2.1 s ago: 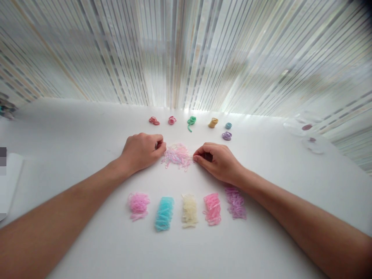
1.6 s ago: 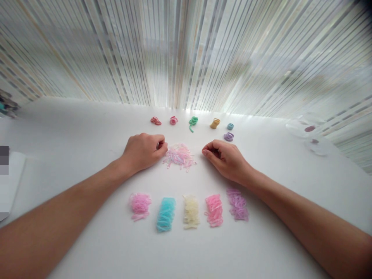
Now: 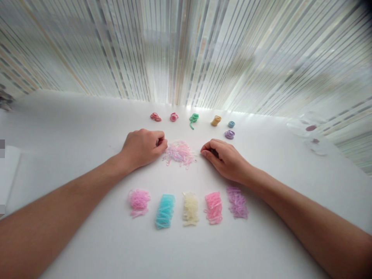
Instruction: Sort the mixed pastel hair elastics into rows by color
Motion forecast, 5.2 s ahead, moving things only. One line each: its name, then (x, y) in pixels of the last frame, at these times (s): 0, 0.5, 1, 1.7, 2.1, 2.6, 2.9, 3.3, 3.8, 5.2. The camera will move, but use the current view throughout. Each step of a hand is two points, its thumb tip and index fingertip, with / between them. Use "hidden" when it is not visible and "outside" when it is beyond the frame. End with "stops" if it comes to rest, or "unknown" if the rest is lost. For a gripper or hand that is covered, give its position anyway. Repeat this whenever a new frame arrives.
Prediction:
pale yellow hair elastic: (198, 153) (198, 153) (193, 165) (192, 171) (192, 173) (193, 172) (192, 173) (192, 175) (189, 187) hidden
right hand: (204, 152)/(204, 155) (204, 151)/(204, 155) (199, 164)/(200, 169) (199, 169)/(199, 174) (200, 170)/(201, 175) (200, 169)/(201, 174) (199, 171)/(199, 175) (199, 172)/(199, 177) (197, 184)/(199, 189) (204, 188)/(203, 195)

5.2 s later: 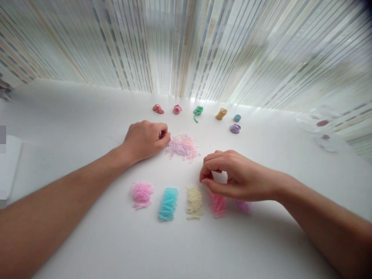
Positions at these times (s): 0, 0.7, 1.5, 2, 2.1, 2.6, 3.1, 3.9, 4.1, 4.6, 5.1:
light pink hair elastic: hidden hidden hidden hidden hidden hidden hidden hidden hidden (193, 143) (201, 143)
right hand: (208, 182)/(207, 189) (213, 149)/(216, 155) (214, 141)/(221, 148) (213, 141)/(219, 148) (213, 141)/(220, 148) (211, 144)/(220, 150) (211, 143)/(220, 150) (207, 141)/(200, 135) (199, 143)/(191, 137) (198, 144)/(195, 146) (207, 141)/(205, 146)

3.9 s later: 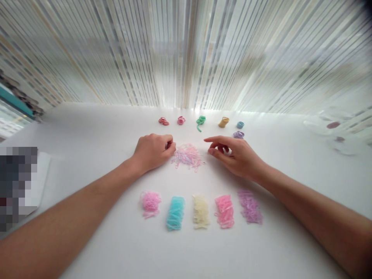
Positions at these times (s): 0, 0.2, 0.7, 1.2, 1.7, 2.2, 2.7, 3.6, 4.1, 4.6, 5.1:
light pink hair elastic: hidden hidden (197, 152) (205, 152) (209, 152) (212, 151) (210, 153) (198, 180) (200, 181) (201, 182) (201, 183)
right hand: (210, 149)/(204, 143) (203, 151)/(195, 146) (203, 152)/(200, 154) (210, 149)/(210, 154) (215, 149)/(216, 155) (219, 149)/(217, 151) (216, 154)/(217, 155) (208, 180)/(208, 181) (203, 179)/(205, 185) (205, 175)/(208, 182) (209, 180)/(206, 182)

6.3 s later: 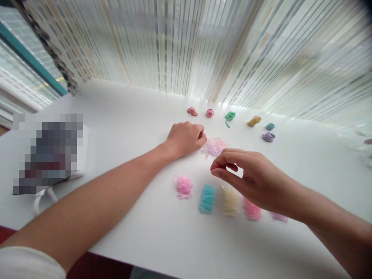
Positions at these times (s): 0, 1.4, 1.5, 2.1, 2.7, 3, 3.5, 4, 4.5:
light pink hair elastic: (209, 173) (188, 175) (188, 175) (188, 176) hidden hidden hidden hidden hidden
right hand: (215, 169)/(218, 178) (203, 170)/(200, 175) (201, 171)/(196, 173) (196, 174)/(194, 179) (199, 177)/(196, 182) (229, 156)/(228, 162) (241, 147)/(239, 148) (237, 152)/(234, 154) (242, 148)/(240, 153)

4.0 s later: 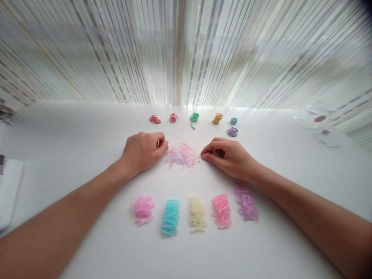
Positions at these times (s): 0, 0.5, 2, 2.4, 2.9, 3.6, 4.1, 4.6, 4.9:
light pink hair elastic: (199, 158) (198, 161) (201, 163) (202, 161) (203, 163) (203, 162) (156, 168) (159, 178) (154, 181)
left hand: (165, 142)/(160, 148) (165, 142)/(161, 148) (165, 142)/(160, 149) (165, 142)/(161, 148) (165, 142)/(160, 148) (164, 140)/(161, 148) (164, 140)/(163, 147) (165, 143)/(167, 147) (165, 143)/(168, 147)
right hand: (203, 156)/(202, 158) (206, 151)/(206, 156) (206, 160)/(206, 162) (207, 160)/(209, 163) (207, 158)/(211, 162) (204, 159)/(210, 164) (155, 168)/(168, 173) (158, 178)/(170, 180) (154, 184)/(164, 185)

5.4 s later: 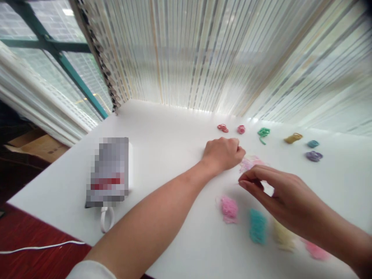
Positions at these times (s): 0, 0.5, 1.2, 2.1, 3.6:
light pink hair elastic: (236, 184) (227, 191) (229, 196) (228, 195) hidden
right hand: (240, 183)/(243, 190) (236, 187)/(237, 195) (237, 192)/(235, 200) (237, 193)/(238, 203) (299, 167)/(296, 167)

